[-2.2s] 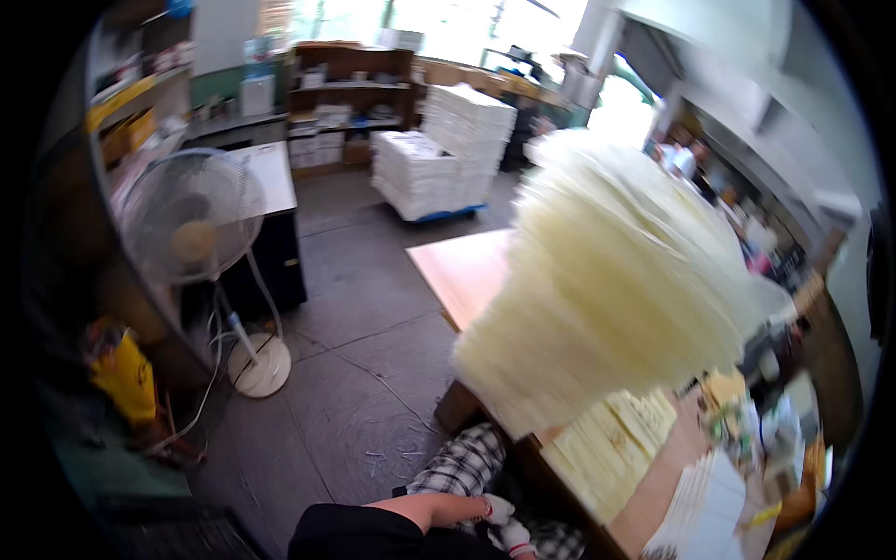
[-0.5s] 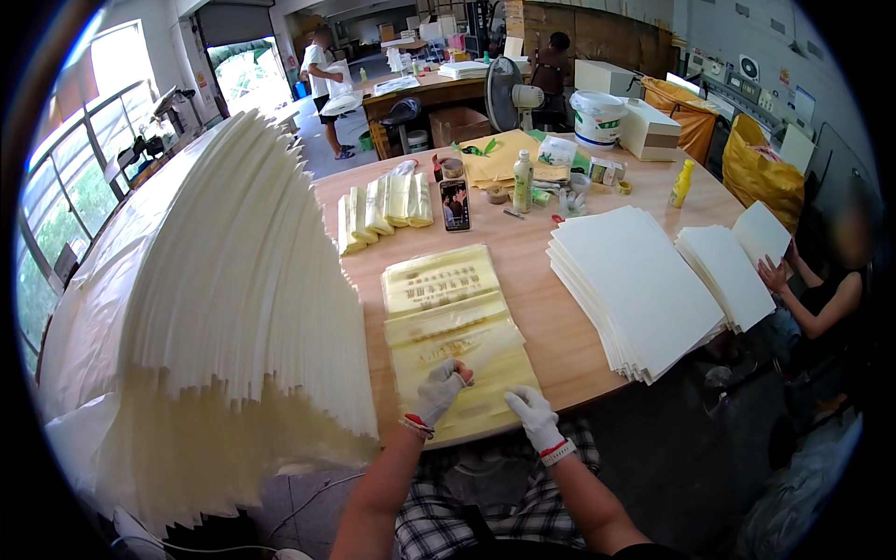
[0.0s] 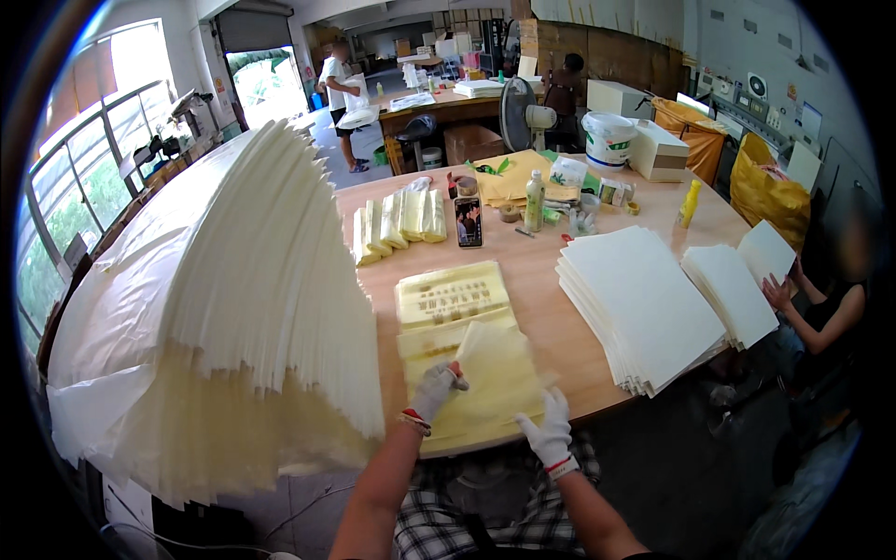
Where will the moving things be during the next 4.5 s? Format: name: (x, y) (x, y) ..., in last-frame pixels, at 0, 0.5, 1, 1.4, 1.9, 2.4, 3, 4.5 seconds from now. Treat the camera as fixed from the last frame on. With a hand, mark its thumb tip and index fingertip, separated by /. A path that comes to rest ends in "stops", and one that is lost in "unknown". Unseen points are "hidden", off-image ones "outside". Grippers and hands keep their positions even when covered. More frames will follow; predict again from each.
translucent yellow printed plastic bag: (469, 381) (472, 373) (473, 376) (475, 381) (475, 381) (475, 381) (499, 378) (495, 459)
white paper sheet: (647, 301) (647, 301) (647, 301) (656, 302) (626, 389) (599, 402) (524, 419) (498, 466)
left hand: (451, 362)/(459, 380) (436, 360)/(446, 367) (491, 371)/(481, 346) (499, 408)/(500, 381) (586, 427)/(592, 417) (575, 494)/(580, 460) (571, 447)/(575, 424) outside/(443, 552)
right hand: (524, 408)/(541, 402) (522, 407)/(534, 405) (487, 416)/(482, 401) (662, 376)/(677, 340) (607, 485)/(608, 467) (587, 451)/(598, 433) (548, 453)/(548, 437) (562, 550)/(562, 522)

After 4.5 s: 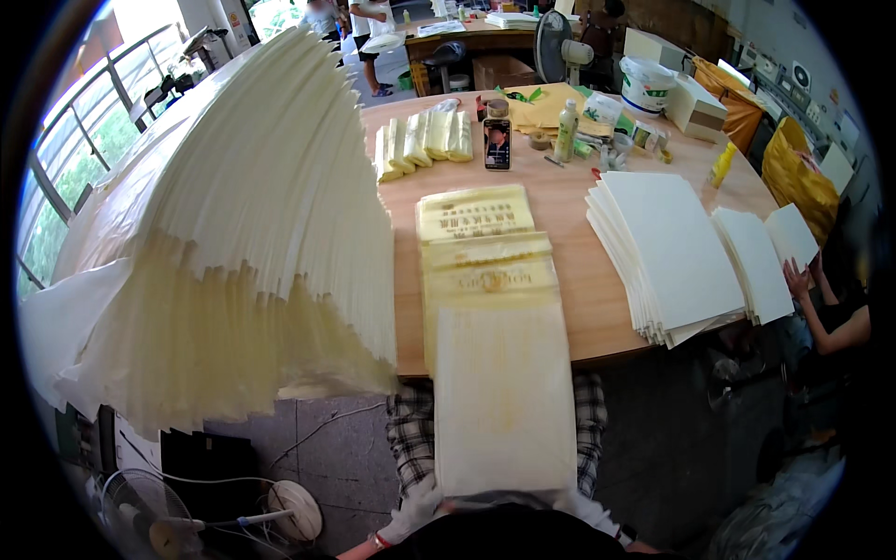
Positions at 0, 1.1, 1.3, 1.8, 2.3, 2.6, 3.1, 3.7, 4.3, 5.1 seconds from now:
translucent yellow printed plastic bag: (501, 392) (306, 233) (94, 106) (118, 194) stops
white paper sheet: (504, 399) (322, 191) (105, 57) (127, 167) hidden hidden hidden hidden hidden hidden
translucent yellow printed plastic bag: (490, 280) (490, 280) (490, 280) (490, 280) (491, 305) (492, 303) (489, 300) (492, 299) (490, 310) (490, 310)
white paper sheet: (672, 249) (672, 249) (672, 249) (672, 249) (672, 249) (672, 249) (672, 249) (672, 249) (677, 241) (616, 353)
left hand: (443, 497)/(443, 489) outside unknown
right hand: (559, 496)/(562, 466) (525, 281)/(496, 246) (253, 31)/(231, 43) (305, 404)/(288, 376) (560, 410)/(545, 408) (531, 413)/(520, 413) (540, 327)/(551, 326) (500, 355)/(497, 336) (663, 298)/(677, 266) (609, 390)/(612, 374)

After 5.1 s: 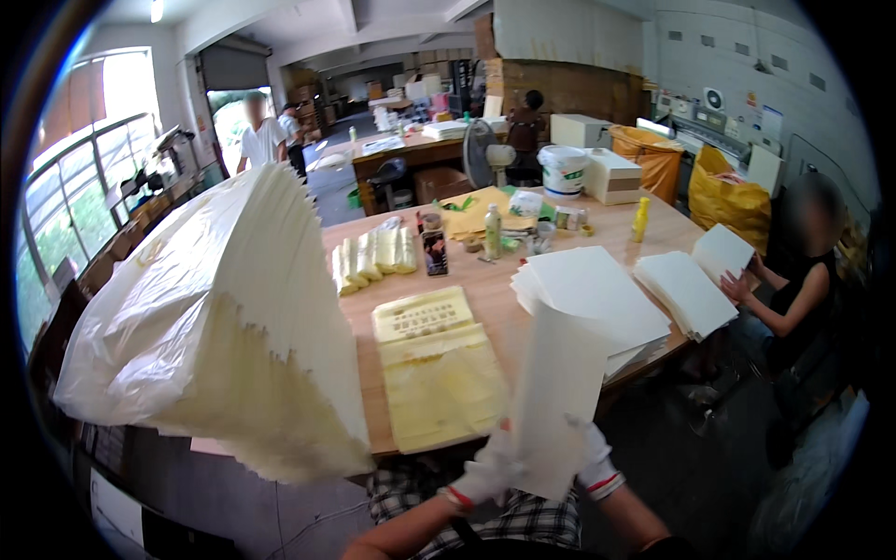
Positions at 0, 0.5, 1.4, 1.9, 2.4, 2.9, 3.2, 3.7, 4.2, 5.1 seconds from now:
translucent yellow printed plastic bag: (442, 388) (438, 385) (464, 383) (468, 431) (472, 440) (456, 402) (237, 256) (170, 281) stops
white paper sheet: (557, 399) (523, 398) (483, 450) (475, 461) (470, 434) (458, 402) (253, 224) (166, 244) hidden hidden
translucent yellow printed plastic bag: hidden hidden hidden hidden (392, 449) (392, 449) (392, 449) (392, 449) (443, 385) (458, 381)
left hand: (522, 463)/(512, 426) (443, 372)/(426, 353) (429, 437)/(422, 420) (428, 513)/(424, 503) (426, 537)/(427, 533) (469, 481)/(468, 478) (86, 389)/(103, 412) (177, 429)/(184, 427) (446, 446)/(441, 442) (451, 410)/(443, 414)
right hand: (564, 435)/(565, 422) (559, 445)/(555, 432) (535, 422)/(542, 393) (538, 477)/(545, 445) (552, 507)/(551, 487) (501, 481)/(493, 467) (412, 265)/(381, 259) (227, 332)/(219, 317) (470, 519)/(465, 518) (453, 422)/(453, 415)

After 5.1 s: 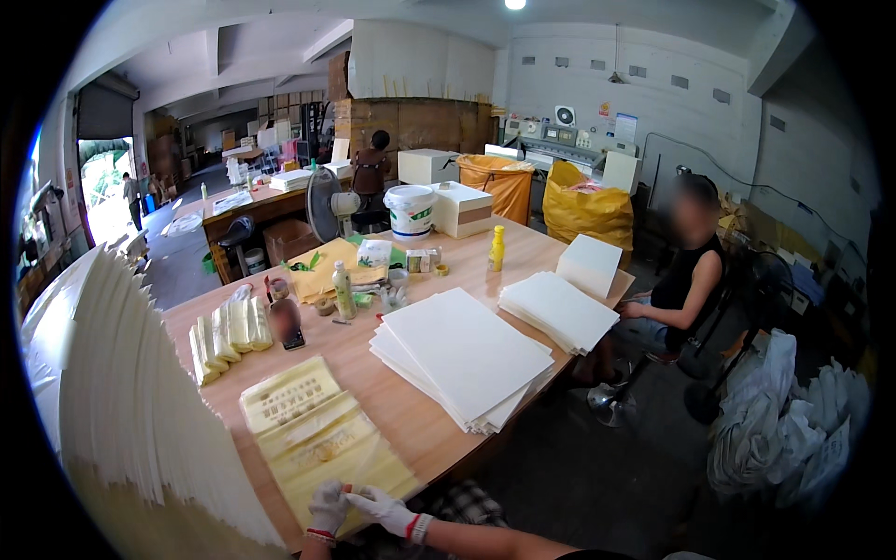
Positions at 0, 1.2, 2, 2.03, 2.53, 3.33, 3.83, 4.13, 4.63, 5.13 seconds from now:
translucent yellow printed plastic bag: (340, 462) (329, 467) (329, 467) (329, 467) (329, 467) (334, 467) (328, 464) (356, 453) (351, 459) (367, 505)
white paper sheet: (466, 350) (461, 350) (452, 457) (449, 460) (443, 454) (405, 498) (397, 479) (399, 477) (392, 511) (393, 538)
left hand: (346, 490)/(339, 496) (326, 488)/(311, 470) (422, 514)/(414, 493) (422, 519)/(409, 496) (447, 543)/(430, 516) (322, 428)/(319, 415) (305, 432)/(306, 420) (436, 481)/(432, 459) (321, 498)/(314, 489) outside
right hand: (352, 503)/(349, 494) (466, 420)/(461, 378) (506, 472)/(492, 462) (513, 460)/(500, 450) (455, 503)/(451, 485) (460, 511)/(454, 504) (453, 503)/(445, 494) (410, 492)/(405, 480) (421, 457)/(418, 432) (455, 529)/(447, 494)

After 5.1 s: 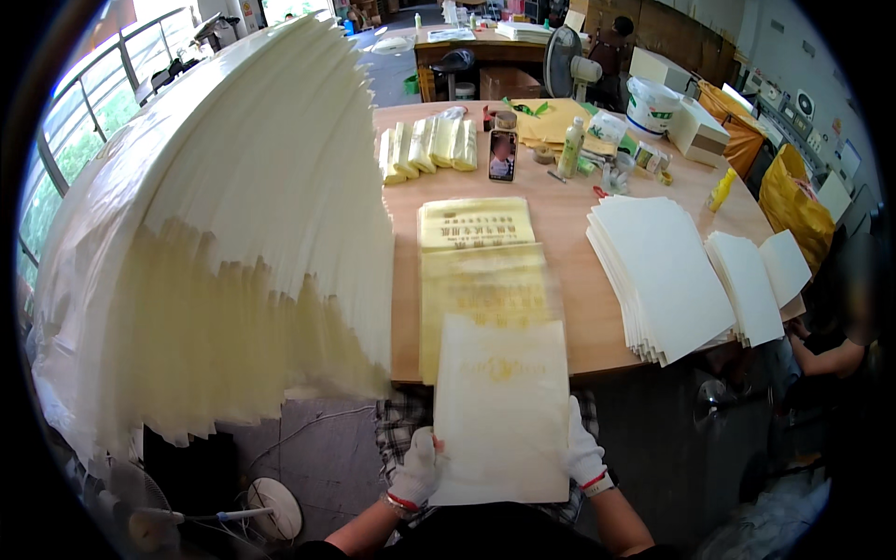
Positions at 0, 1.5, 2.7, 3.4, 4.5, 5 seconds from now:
translucent yellow printed plastic bag: (497, 364) (136, 102) (185, 129) (126, 138) stops
white paper sheet: (501, 410) (223, 32) (222, 91) (214, 90) hidden hidden
right hand: (558, 434)/(576, 397) (493, 92)/(427, 54) (303, 41)/(274, 40) (306, 374)/(292, 362) (523, 436)/(515, 432) (511, 436)/(504, 431)

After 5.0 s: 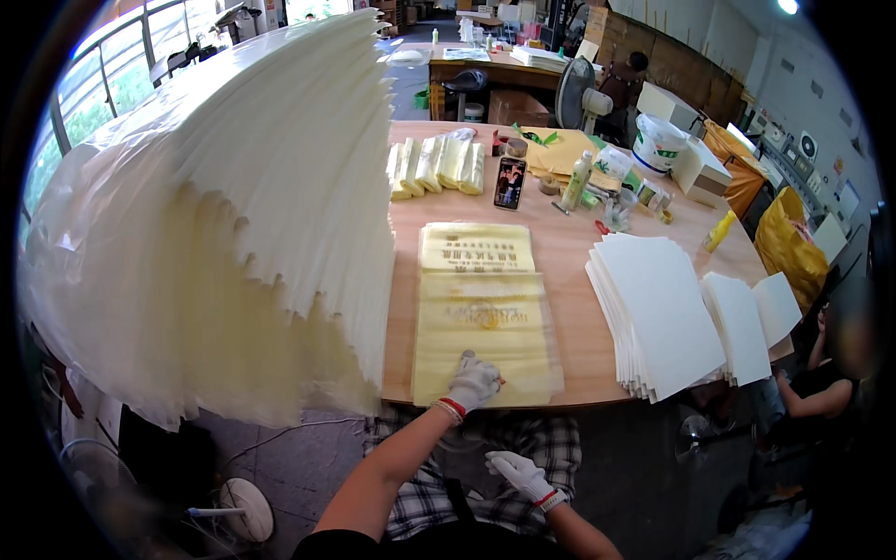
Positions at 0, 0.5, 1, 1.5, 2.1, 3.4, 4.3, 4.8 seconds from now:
translucent yellow printed plastic bag: (487, 339) (488, 332) (484, 327) (479, 330) (482, 337) (487, 352) (505, 344) (492, 344)
white paper sheet: (661, 311) (661, 311) (661, 311) (661, 311) (661, 311) (600, 401) (528, 406) (497, 424)
left hand: (502, 384)/(494, 382) (481, 333)/(482, 340) (491, 312)/(492, 303) (485, 331)/(484, 320) (519, 330)/(518, 303) (562, 455)/(572, 408) (551, 437)/(556, 424) (452, 384)/(447, 363)
right hand: (497, 461)/(489, 456) (522, 367)/(527, 372) (493, 350)/(502, 340) (516, 360)/(519, 354) (475, 372)/(491, 346) (654, 431)/(638, 421) (542, 430)/(551, 415) (558, 396)/(572, 377)

